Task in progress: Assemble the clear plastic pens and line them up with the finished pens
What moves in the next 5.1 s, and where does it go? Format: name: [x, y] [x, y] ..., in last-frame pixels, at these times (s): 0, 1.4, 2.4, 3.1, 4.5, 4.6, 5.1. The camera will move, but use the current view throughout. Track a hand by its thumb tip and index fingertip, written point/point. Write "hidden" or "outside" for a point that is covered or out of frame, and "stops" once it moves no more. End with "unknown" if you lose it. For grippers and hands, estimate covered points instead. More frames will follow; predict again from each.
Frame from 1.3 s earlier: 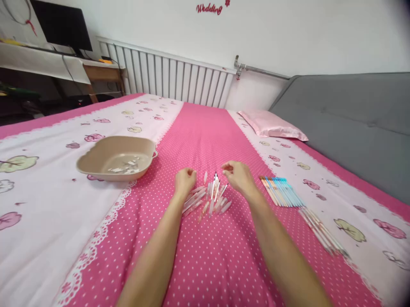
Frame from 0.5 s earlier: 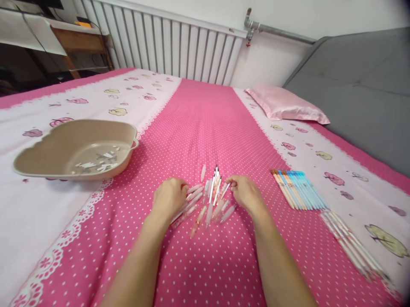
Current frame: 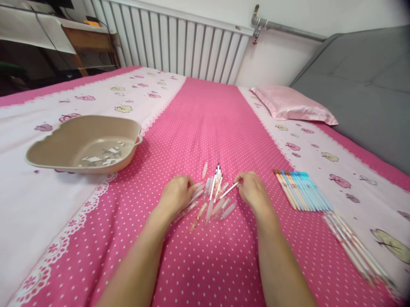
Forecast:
white pen refill: [229, 190] [253, 154] [177, 146] [174, 144] [180, 148] stops
translucent pen grip section: hidden [220, 180] [177, 158] [175, 156] [180, 160] stops
left hand: [194, 185]/[192, 191] [219, 183]/[220, 181] [180, 160]/[177, 160] [177, 158]/[175, 158] [183, 161]/[183, 157] [182, 162]/[182, 159] [182, 162]/[181, 160]
right hand: [242, 183]/[235, 183] [235, 166]/[245, 142] [194, 193]/[191, 177] [192, 214]/[186, 219] [235, 192]/[228, 193] [234, 191]/[226, 192] [189, 209]/[189, 211]

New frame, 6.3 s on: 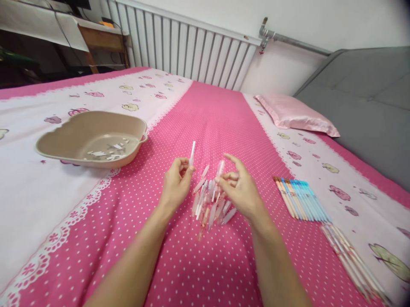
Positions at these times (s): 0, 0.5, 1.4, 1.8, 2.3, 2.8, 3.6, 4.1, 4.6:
white pen refill: [192, 153] [217, 170] [224, 172] [224, 172] [222, 173] hidden hidden hidden hidden
translucent pen grip section: [191, 163] [208, 176] [211, 180] [212, 180] stops
clear pink pen barrel: [220, 171] [247, 157] [250, 156] [249, 155] [240, 158] [235, 160] stops
left hand: [194, 167]/[192, 164] [209, 180]/[211, 178] [212, 182]/[214, 182] [212, 182]/[213, 181] [213, 182]/[213, 180] [213, 181]/[214, 180] [213, 181]/[214, 179] stops
right hand: [218, 177]/[225, 155] [244, 161]/[260, 142] [246, 160]/[264, 142] [242, 162]/[262, 141] [234, 164]/[253, 143] [228, 167]/[246, 145] [229, 166]/[242, 148] [225, 168]/[236, 148] [223, 168]/[224, 157]

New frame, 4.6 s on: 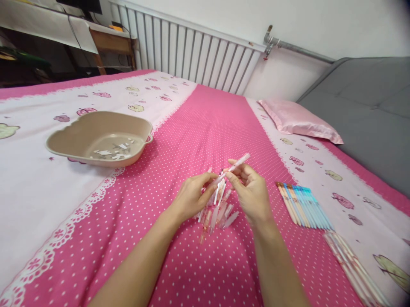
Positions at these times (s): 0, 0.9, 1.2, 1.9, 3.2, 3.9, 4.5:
right hand: [227, 171]/[228, 160] [225, 172]/[232, 162] [228, 172]/[235, 153] [224, 172]/[233, 161] [225, 172]/[231, 157] [226, 172]/[230, 158] [229, 170]/[233, 153]

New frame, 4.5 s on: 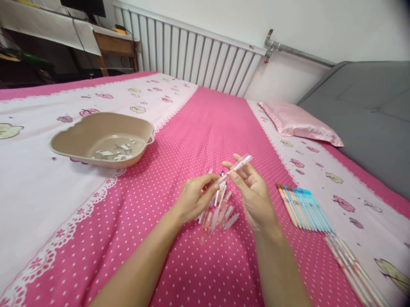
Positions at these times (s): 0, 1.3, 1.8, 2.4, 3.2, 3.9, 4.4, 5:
translucent pen grip section: [220, 180] [219, 180] [219, 182] [217, 182] [222, 184] outside outside [368, 305]
clear pink pen barrel: [240, 165] [237, 165] [235, 165] [230, 164] [216, 155] [316, 254] [317, 253] [326, 247]
left hand: [220, 185]/[223, 181] [219, 183]/[224, 186] [221, 187]/[221, 187] [222, 187]/[220, 186] [206, 172]/[209, 162] [158, 274]/[158, 237] [110, 269]/[106, 228] [105, 275]/[106, 228]
right hand: [230, 171]/[234, 155] [226, 174]/[229, 157] [225, 174]/[228, 160] [222, 175]/[225, 162] [221, 184]/[217, 184] outside outside outside

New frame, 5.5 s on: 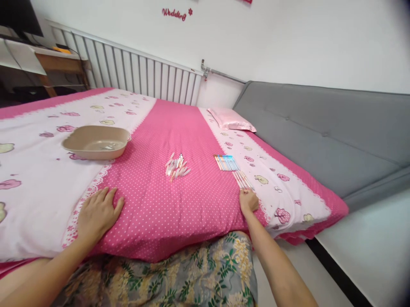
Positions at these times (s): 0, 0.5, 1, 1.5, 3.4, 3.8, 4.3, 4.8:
left hand: [122, 199]/[114, 189] [121, 202]/[115, 192] [120, 205]/[113, 194] [120, 206]/[114, 194] [118, 205]/[112, 192] [119, 203]/[114, 191] [120, 201]/[114, 190] [122, 190]/[117, 189]
right hand: [242, 189]/[244, 193] [237, 203]/[248, 200] [235, 204]/[243, 199] [234, 204]/[243, 199] [234, 202]/[244, 199] [233, 202]/[243, 199] [233, 202]/[242, 198] [187, 164]/[201, 153]

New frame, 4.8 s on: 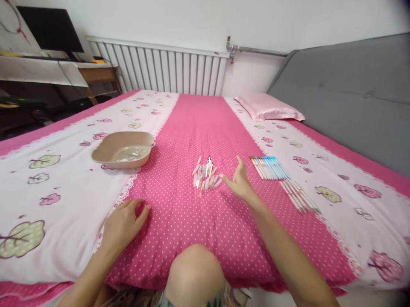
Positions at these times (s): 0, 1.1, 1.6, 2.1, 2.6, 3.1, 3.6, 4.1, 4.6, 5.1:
white pen refill: hidden hidden hidden hidden hidden hidden hidden [212, 177] [214, 154] [216, 151]
translucent pen grip section: hidden hidden hidden hidden [196, 173] [196, 174] [194, 173] [194, 165] [193, 162] [202, 165]
bunch of white pen refills: [208, 170] [209, 173] [208, 174] [211, 171] [215, 177] [210, 178] stops
left hand: [148, 206]/[143, 201] [205, 172]/[206, 165] [203, 175]/[200, 168] [204, 176]/[203, 167] [201, 174]/[199, 172] [199, 174]/[196, 177] [197, 174]/[195, 175] [194, 166]/[192, 165] [194, 163]/[194, 163] [199, 166]/[200, 164]
right hand: [221, 174]/[237, 156] [211, 165]/[206, 163] [205, 164]/[201, 164] [211, 160]/[210, 156] [214, 169]/[211, 166] [217, 172]/[210, 168] [219, 182]/[212, 184] [215, 182]/[212, 183] [219, 153]/[215, 150] [223, 147]/[223, 142]

